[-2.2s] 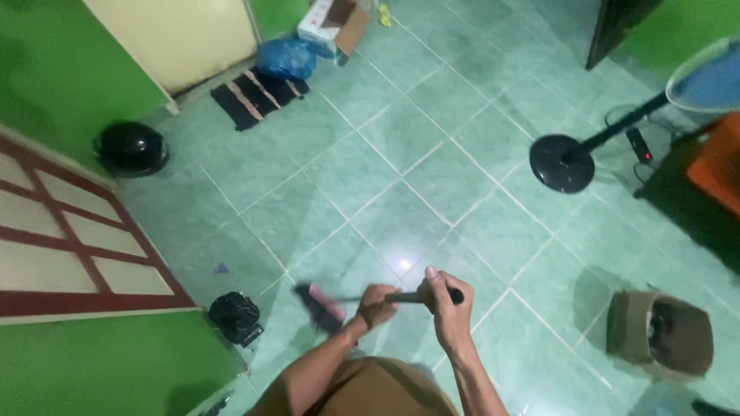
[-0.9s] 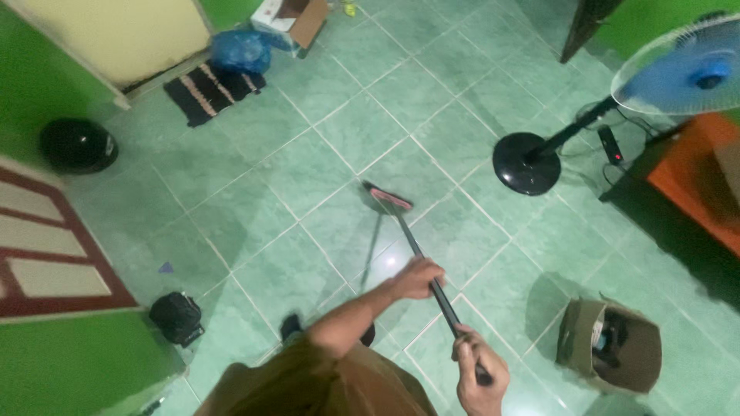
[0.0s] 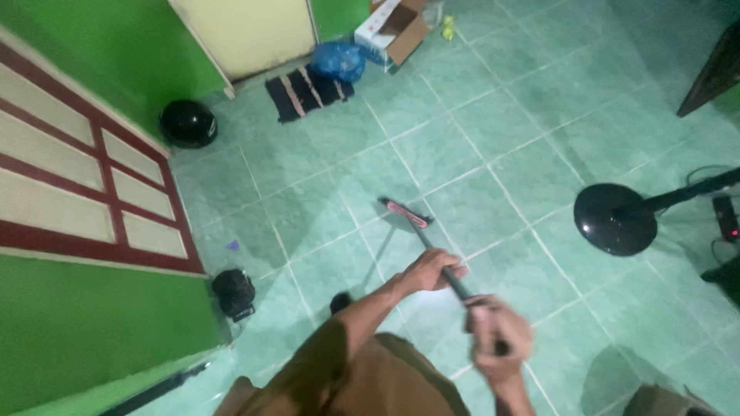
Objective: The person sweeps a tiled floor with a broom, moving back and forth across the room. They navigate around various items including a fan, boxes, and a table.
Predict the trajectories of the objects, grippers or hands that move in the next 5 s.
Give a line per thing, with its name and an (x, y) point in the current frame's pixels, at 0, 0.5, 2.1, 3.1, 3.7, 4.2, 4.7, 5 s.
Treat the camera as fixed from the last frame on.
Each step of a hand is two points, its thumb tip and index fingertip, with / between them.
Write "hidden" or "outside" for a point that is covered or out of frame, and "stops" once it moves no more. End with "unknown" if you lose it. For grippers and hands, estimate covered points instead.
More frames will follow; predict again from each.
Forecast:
broom with pink head and gray handle: (437, 260) (322, 248) (313, 100) (370, 25) (447, 6) (556, 44) (539, 51) (556, 3)
left hand: (460, 271)/(449, 269) (364, 259)/(359, 262) (338, 123)/(333, 125) (394, 66)/(396, 70) (456, 43)/(460, 41) (547, 88)/(525, 99) (522, 96)/(531, 97) (542, 64)/(550, 63)
right hand: (482, 306)/(477, 324) (377, 212)/(368, 235) (387, 60)/(378, 75) outside outside outside (554, 9)/(556, 23) outside

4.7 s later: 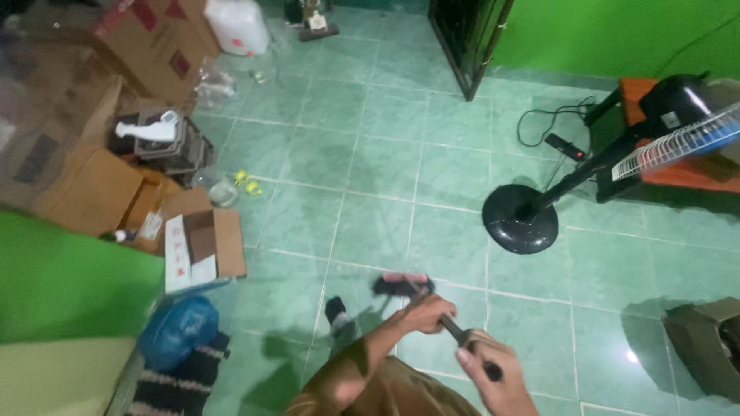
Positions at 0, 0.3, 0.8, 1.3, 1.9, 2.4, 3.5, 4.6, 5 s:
broom with pink head and gray handle: (439, 315) (408, 265) (346, 233) (338, 178) (384, 67) (462, 109) (350, 58) (404, 1) outside
left hand: (444, 323)/(453, 317) (435, 289)/(441, 283) (371, 249)/(380, 243) (379, 202)/(382, 202) (399, 92)/(398, 91) (477, 136)/(475, 142) (364, 90)/(365, 89) (409, 33)/(406, 35) outside
right hand: (458, 352)/(479, 369) (434, 294)/(440, 314) (356, 219)/(359, 241) (379, 118)/(374, 141) (395, 62)/(408, 72) (454, 34)/(464, 50) outside/(351, 8) outside outside

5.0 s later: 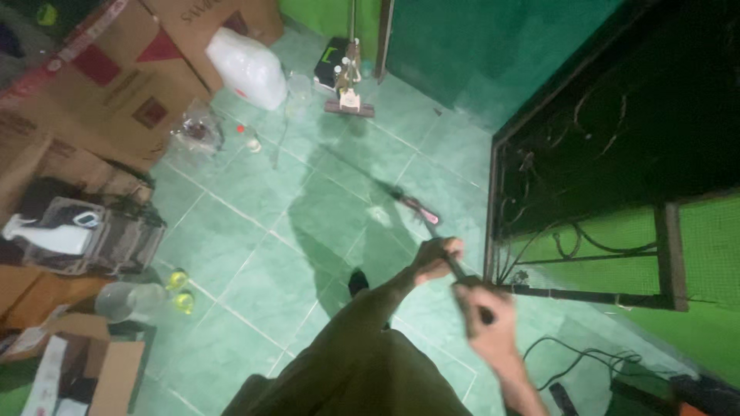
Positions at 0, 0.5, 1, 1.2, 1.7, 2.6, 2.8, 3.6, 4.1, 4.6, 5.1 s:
broom with pink head and gray handle: (441, 246) (335, 268) (360, 200) (391, 143) (355, 228) (359, 310) (381, 388) outside outside outside outside
left hand: (462, 252)/(461, 249) (379, 259)/(378, 254) (387, 195)/(393, 194) (420, 160)/(420, 156) (372, 210)/(361, 212) (360, 271)/(347, 265) (374, 356)/(367, 353) (283, 369)/(250, 341) (240, 404)/(227, 396) outside outside
right hand: (458, 290)/(456, 299) (443, 191)/(440, 208) (384, 185)/(379, 195) (389, 191)/(385, 180) (365, 113)/(384, 125) (317, 211)/(346, 216) (307, 366)/(335, 359) outside outside outside outside

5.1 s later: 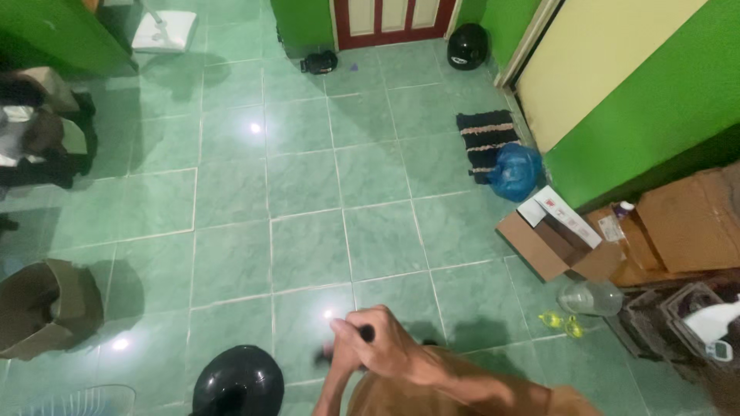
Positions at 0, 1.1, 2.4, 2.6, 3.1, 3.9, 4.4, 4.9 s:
broom with pink head and gray handle: (345, 344) (417, 185) (347, 58) (320, 77) (278, 97) (283, 114) (262, 34) (178, 19)
left hand: (373, 345)/(372, 333) (416, 204)/(415, 197) (362, 96)/(364, 91) (338, 112)/(339, 104) (307, 120)/(305, 119) (294, 133)/(291, 137) (279, 65)/(279, 58) (213, 50)/(215, 48)
right hand: (339, 332)/(353, 344) (452, 180)/(463, 184) (373, 27)/(382, 35) (327, 6)/(339, 22) (266, 50)/(280, 62) (264, 70)/(275, 80) outside outside

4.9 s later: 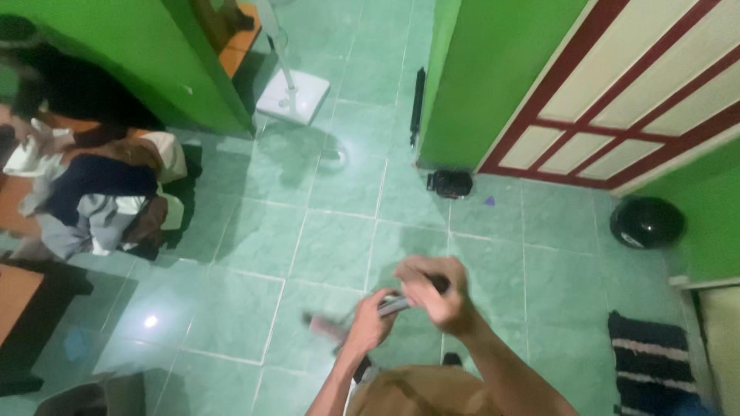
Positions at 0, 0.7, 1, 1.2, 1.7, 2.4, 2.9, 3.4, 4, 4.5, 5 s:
broom with pink head and gray handle: (376, 311) (354, 257) (418, 213) (443, 228) (381, 148) (303, 115) (311, 60) (315, 82) outside (324, 19) outside
left hand: (395, 312)/(395, 297) (372, 261)/(377, 253) (445, 246)/(455, 232) (459, 256)/(461, 252) (394, 171)/(397, 166) (316, 147)/(323, 143) (332, 90)/(338, 88) (324, 109)/(326, 110) (369, 16)/(371, 8) (336, 52)/(339, 48) outside
right hand: (407, 274)/(402, 286) (327, 268)/(347, 281) (452, 203)/(464, 222) (428, 179)/(435, 198) (391, 154)/(403, 165) (296, 44)/(300, 63) (275, 37)/(290, 50) (319, 14)/(322, 25) outside outside outside

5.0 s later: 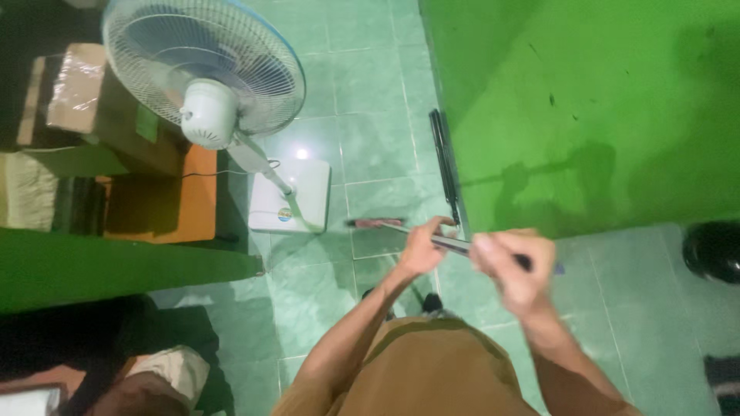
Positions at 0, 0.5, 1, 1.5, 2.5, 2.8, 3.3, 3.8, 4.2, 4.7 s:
broom with pink head and gray handle: (430, 238) (413, 242) (444, 150) (468, 141) (397, 54) (382, 6) outside outside outside outside
left hand: (453, 235)/(452, 224) (431, 255)/(433, 244) (462, 169)/(455, 162) (463, 161)/(465, 156) (418, 94)/(418, 87) (409, 38)/(409, 37) (402, 36)/(406, 31) outside outside outside
right hand: (486, 242)/(484, 268) (430, 242)/(434, 260) (500, 141)/(499, 166) (481, 97)/(489, 117) outside/(403, 17) outside/(401, 6) outside outside outside outside

